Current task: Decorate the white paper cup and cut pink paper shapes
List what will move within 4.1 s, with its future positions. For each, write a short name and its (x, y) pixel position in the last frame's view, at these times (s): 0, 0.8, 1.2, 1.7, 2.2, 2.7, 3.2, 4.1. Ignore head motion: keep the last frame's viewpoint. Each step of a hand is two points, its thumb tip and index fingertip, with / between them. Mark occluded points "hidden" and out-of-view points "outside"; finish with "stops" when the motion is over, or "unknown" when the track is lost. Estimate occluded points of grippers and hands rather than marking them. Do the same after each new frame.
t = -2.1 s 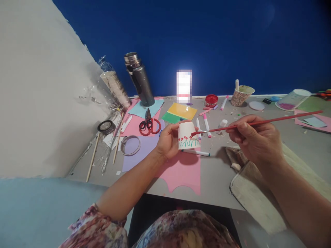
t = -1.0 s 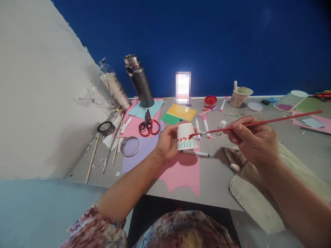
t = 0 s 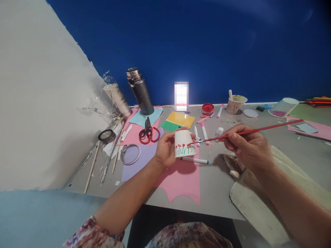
white paper cup with painted flowers: (184, 144) (184, 144) (184, 144) (184, 144) (183, 144) (183, 144) (183, 144) (198, 155)
long red paintbrush: (246, 132) (247, 133) (248, 132) (247, 132) (246, 132) (247, 132) (245, 133) (255, 126)
left hand: (176, 133)/(188, 128) (177, 133)/(188, 129) (177, 133)/(187, 128) (177, 134)/(188, 128) (177, 133)/(187, 128) (176, 134)/(187, 128) (177, 133)/(187, 128) (198, 156)/(206, 144)
right hand: (227, 133)/(228, 137) (228, 133)/(229, 136) (230, 132)/(230, 136) (229, 132)/(229, 136) (230, 134)/(229, 137) (230, 133)/(229, 136) (229, 132)/(229, 136) (246, 123)/(244, 127)

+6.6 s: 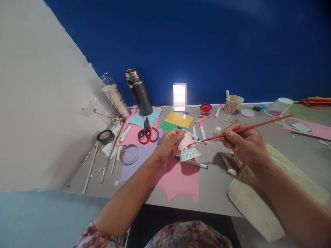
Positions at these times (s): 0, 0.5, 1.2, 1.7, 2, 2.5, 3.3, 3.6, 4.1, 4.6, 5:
right hand: (225, 131)/(225, 134) (226, 131)/(226, 134) (226, 132)/(226, 135) (225, 133)/(225, 135) (228, 132)/(228, 135) (228, 132)/(227, 134) (228, 132)/(228, 135) (227, 133)/(227, 135) (228, 133)/(228, 135) (227, 132)/(228, 135) (232, 130)/(230, 134)

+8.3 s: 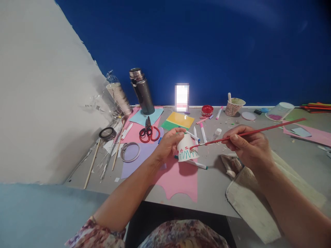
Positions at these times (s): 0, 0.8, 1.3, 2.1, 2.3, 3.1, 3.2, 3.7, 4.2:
long red paintbrush: (247, 134) (249, 133) (246, 135) (250, 134) (254, 134) (252, 135) stops

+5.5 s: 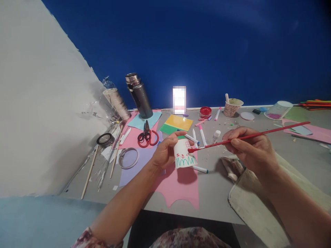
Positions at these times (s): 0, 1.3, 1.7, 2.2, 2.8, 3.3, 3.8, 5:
white paper cup with painted flowers: (184, 154) (183, 154) (183, 154) (183, 154) (189, 158) (191, 156) stops
long red paintbrush: (249, 136) (250, 137) (249, 138) (250, 137) (257, 133) (257, 131) (250, 134) (249, 135)
left hand: (179, 142)/(185, 134) (179, 141)/(185, 134) (180, 142)/(185, 134) (179, 141)/(184, 134) (191, 154)/(197, 142) (193, 150)/(192, 143) (188, 144)/(190, 141) (186, 144)/(188, 138)
right hand: (230, 140)/(230, 140) (228, 141)/(229, 140) (227, 142)/(228, 141) (228, 142)/(230, 141) (244, 133)/(243, 135) (247, 131)/(245, 135) (235, 134)/(235, 137) (233, 136)/(233, 138)

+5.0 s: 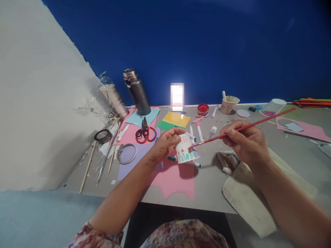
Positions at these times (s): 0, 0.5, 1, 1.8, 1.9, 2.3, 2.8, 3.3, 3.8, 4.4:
long red paintbrush: (242, 129) (243, 128) (243, 128) (245, 127) (246, 127) (246, 127) (248, 128) stops

